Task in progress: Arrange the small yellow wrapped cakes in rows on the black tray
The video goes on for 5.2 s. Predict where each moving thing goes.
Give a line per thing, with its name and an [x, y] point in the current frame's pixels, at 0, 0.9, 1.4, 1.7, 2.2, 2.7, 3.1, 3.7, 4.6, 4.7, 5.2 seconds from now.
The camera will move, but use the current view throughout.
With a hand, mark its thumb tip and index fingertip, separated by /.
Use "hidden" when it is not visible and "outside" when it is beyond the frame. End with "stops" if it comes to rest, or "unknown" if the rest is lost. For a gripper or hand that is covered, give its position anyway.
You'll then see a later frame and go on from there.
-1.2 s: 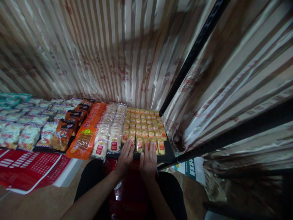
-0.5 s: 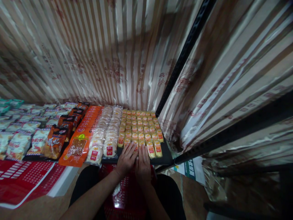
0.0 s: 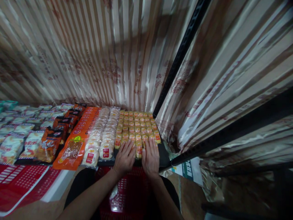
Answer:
left hand: [133, 156]/[137, 148] [143, 156]/[146, 147] [147, 157]/[149, 146] stops
right hand: [144, 151]/[146, 141] [148, 145]/[150, 137] [150, 143]/[150, 134] [150, 143]/[150, 135] [154, 139]/[154, 132] [154, 137]/[153, 131] [154, 138]/[152, 131] [157, 138]/[156, 131] [160, 140]/[157, 135] [159, 140]/[158, 135] [158, 137]/[158, 131]

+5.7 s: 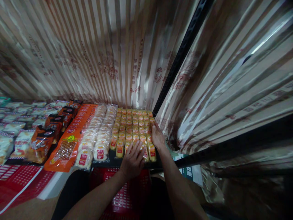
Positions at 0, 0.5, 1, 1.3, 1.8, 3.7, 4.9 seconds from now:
white round rice cracker packet with red label: [119, 201] [119, 201] [119, 201] [119, 201] [119, 201] [110, 184] hidden
right hand: [154, 126]/[152, 122] [155, 127]/[152, 125] [158, 128]/[155, 125] [157, 130]/[154, 125] [150, 154]/[151, 142] [108, 184]/[107, 183] [115, 197]/[112, 189]

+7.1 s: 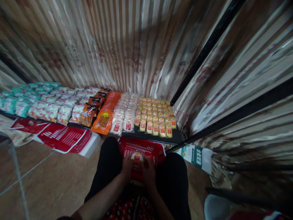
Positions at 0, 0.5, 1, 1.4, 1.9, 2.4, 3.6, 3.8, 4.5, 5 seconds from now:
white round rice cracker packet with red label: [137, 158] [135, 154] [133, 147] [131, 143] [130, 134] [129, 128] [128, 127] stops
right hand: [142, 161]/[143, 157] [140, 158]/[141, 154] [136, 151]/[138, 146] [135, 146]/[137, 141] [134, 137]/[137, 132] [133, 131]/[135, 126] [132, 130]/[135, 123] stops

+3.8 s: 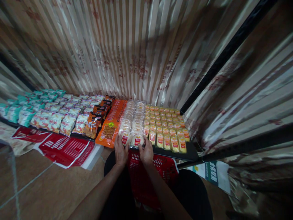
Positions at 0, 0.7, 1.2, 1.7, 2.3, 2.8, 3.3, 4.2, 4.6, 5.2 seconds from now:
left hand: [127, 143]/[121, 135] [136, 144]/[129, 134] [136, 142]/[130, 132] [134, 141]/[128, 133] [130, 141]/[128, 132] [130, 140]/[128, 132] [136, 140]/[129, 131] stops
right hand: [141, 144]/[144, 136] [141, 144]/[144, 136] [140, 144]/[145, 135] [138, 137]/[137, 129] [137, 136]/[136, 129] [137, 136]/[136, 129] [137, 116]/[138, 111] [136, 110]/[137, 108] [137, 111]/[137, 111] [138, 109]/[138, 109]

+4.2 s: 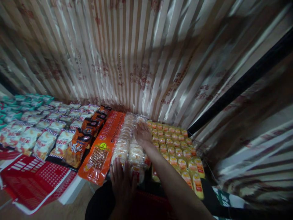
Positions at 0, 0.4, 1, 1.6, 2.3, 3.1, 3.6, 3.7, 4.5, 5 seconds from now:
left hand: [131, 173]/[127, 162] [131, 173]/[126, 162] [131, 173]/[127, 162] [134, 175]/[126, 162] [127, 180]/[119, 170] [125, 183]/[119, 171] [129, 184]/[121, 171] [129, 184]/[122, 171] [131, 186]/[131, 173] [136, 193]/[139, 181]
right hand: [134, 130]/[136, 125] [135, 131]/[135, 128] [136, 126]/[136, 126] [161, 178]/[157, 166] [144, 218]/[142, 199] [135, 199]/[137, 181] [136, 201]/[136, 184] [137, 203]/[137, 184] [140, 206]/[138, 186] [156, 210]/[153, 191]

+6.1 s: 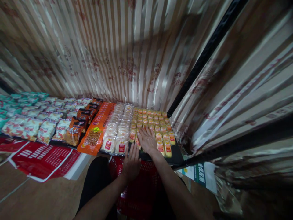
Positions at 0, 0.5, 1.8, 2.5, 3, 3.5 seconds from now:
left hand: [140, 158]/[138, 148] [139, 158]/[138, 147] [140, 151]/[138, 140] [139, 151]/[137, 141] [137, 148]/[136, 138] [137, 148]/[136, 138]
right hand: [139, 133]/[139, 129] [139, 134]/[138, 129] [129, 123]/[133, 119] [128, 124]/[133, 119] [129, 121]/[134, 116] [128, 121]/[133, 117]

